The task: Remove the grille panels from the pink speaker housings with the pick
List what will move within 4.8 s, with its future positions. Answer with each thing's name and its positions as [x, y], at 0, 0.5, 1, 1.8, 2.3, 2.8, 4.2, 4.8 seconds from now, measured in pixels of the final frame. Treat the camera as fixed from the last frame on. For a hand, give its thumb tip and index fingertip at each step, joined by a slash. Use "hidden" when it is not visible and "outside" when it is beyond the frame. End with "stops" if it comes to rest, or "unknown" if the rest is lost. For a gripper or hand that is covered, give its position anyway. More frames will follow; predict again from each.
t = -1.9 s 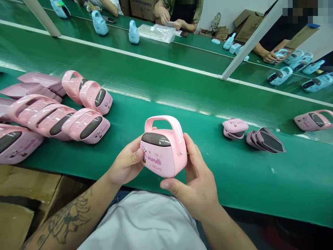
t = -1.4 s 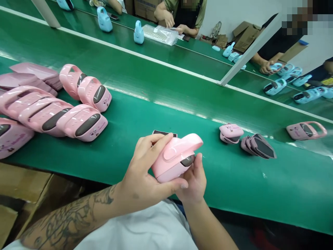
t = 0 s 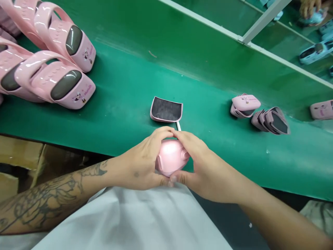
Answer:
pink speaker housing with handle: [171, 158] [173, 159] [167, 148] [196, 159] [190, 129] [191, 146] [142, 148] [148, 153]
white-handled metal pick: [178, 126] [178, 126] [178, 126] [178, 126] [178, 126] [178, 126] [160, 142] [214, 144]
left hand: [175, 185]/[179, 131] [178, 176]/[193, 132] [171, 173]/[174, 118] [199, 178]/[203, 129] [203, 147]/[204, 136] [195, 167]/[199, 123] [148, 165]/[152, 142] [156, 177]/[162, 151]
right hand: [167, 175]/[164, 140] [172, 173]/[167, 156] [172, 157]/[161, 133] [206, 154]/[183, 140] unknown

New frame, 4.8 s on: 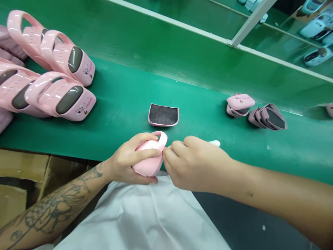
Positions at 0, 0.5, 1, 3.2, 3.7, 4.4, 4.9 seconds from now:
pink speaker housing with handle: [149, 158] [148, 159] [141, 157] [121, 134] [142, 148] [145, 153] [146, 152]
white-handled metal pick: [211, 144] [213, 132] [217, 115] [177, 145] [191, 122] [161, 133] [161, 133]
left hand: [158, 180]/[161, 154] [157, 188]/[163, 158] [149, 185]/[148, 148] [68, 143]/[105, 110] [155, 178]/[147, 131] [156, 186]/[148, 134] [157, 178]/[151, 133]

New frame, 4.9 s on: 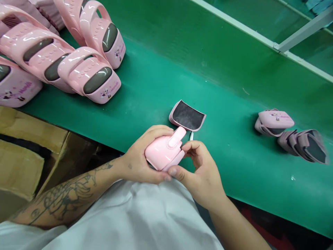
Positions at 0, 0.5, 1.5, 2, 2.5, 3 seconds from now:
pink speaker housing with handle: [165, 152] [165, 153] [158, 156] [157, 156] [155, 156] [152, 158]
left hand: [172, 183]/[177, 134] [170, 183]/[176, 135] [164, 178]/[170, 140] [165, 174]/[171, 141] [159, 188]/[158, 133] [157, 183]/[164, 140]
right hand: [166, 167]/[180, 151] [164, 166]/[181, 153] [163, 166]/[172, 167] [162, 161]/[172, 163] [156, 176]/[160, 136] [152, 170]/[156, 143]

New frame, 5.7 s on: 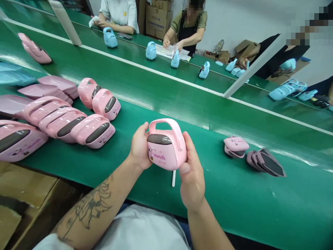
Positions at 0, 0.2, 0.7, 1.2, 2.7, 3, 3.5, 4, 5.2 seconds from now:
pink speaker housing with handle: [165, 147] [168, 145] [178, 139] [199, 109] [209, 109] stops
pink speaker housing with handle: [94, 132] [94, 132] [94, 132] [94, 132] [94, 132] [96, 133] [145, 167] [143, 182] [159, 189]
white-handled metal pick: [174, 178] [174, 178] [174, 178] [174, 178] [174, 178] [173, 173] [211, 173] [170, 180] hidden
left hand: [151, 120]/[162, 134] [151, 120]/[166, 132] [173, 131]/[180, 122] [162, 119]/[160, 114] [110, 136]/[104, 117] [93, 134]/[90, 127] [147, 138]/[143, 141] [140, 150]/[144, 155] [154, 167]/[157, 159]
right hand: [178, 161]/[183, 135] [177, 152]/[182, 132] [199, 137]/[182, 134] [200, 107]/[206, 109] [169, 168]/[175, 177] [169, 179]/[172, 182] [207, 175]/[197, 167] [176, 190]/[164, 181] [180, 188]/[174, 181]

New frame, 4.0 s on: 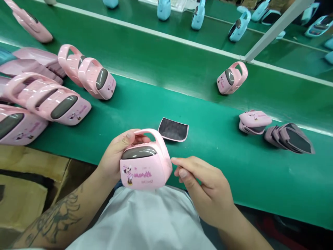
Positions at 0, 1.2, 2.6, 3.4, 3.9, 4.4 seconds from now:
pink speaker housing with handle: [145, 163] [162, 169] [155, 160] [159, 162] [158, 161] [157, 159]
white-handled metal pick: [174, 162] hidden [175, 162] [211, 162] [206, 155] [196, 153]
left hand: [138, 130]/[144, 135] [155, 148]/[159, 139] [147, 159]/[150, 146] [152, 161]/[155, 150] [152, 155]/[155, 146] [150, 148]/[152, 140]
right hand: [182, 171]/[168, 162] [186, 167]/[180, 160] [181, 164]/[174, 164] [163, 177]/[180, 171] [163, 179]/[178, 169] [202, 144]/[199, 140]

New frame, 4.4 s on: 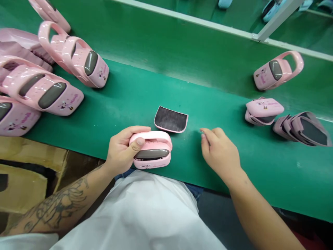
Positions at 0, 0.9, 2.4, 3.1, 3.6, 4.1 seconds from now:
white-handled metal pick: [194, 144] [172, 138] stops
left hand: [143, 139]/[146, 130] [131, 161]/[143, 137] [154, 186]/[152, 137] [153, 186]/[152, 140] [146, 181]/[146, 135] [150, 181]/[147, 141]
right hand: [201, 135]/[198, 131] [153, 169]/[159, 135] [154, 168]/[168, 167] [154, 170]/[169, 170] [155, 172]/[161, 160] [155, 165]/[165, 169]

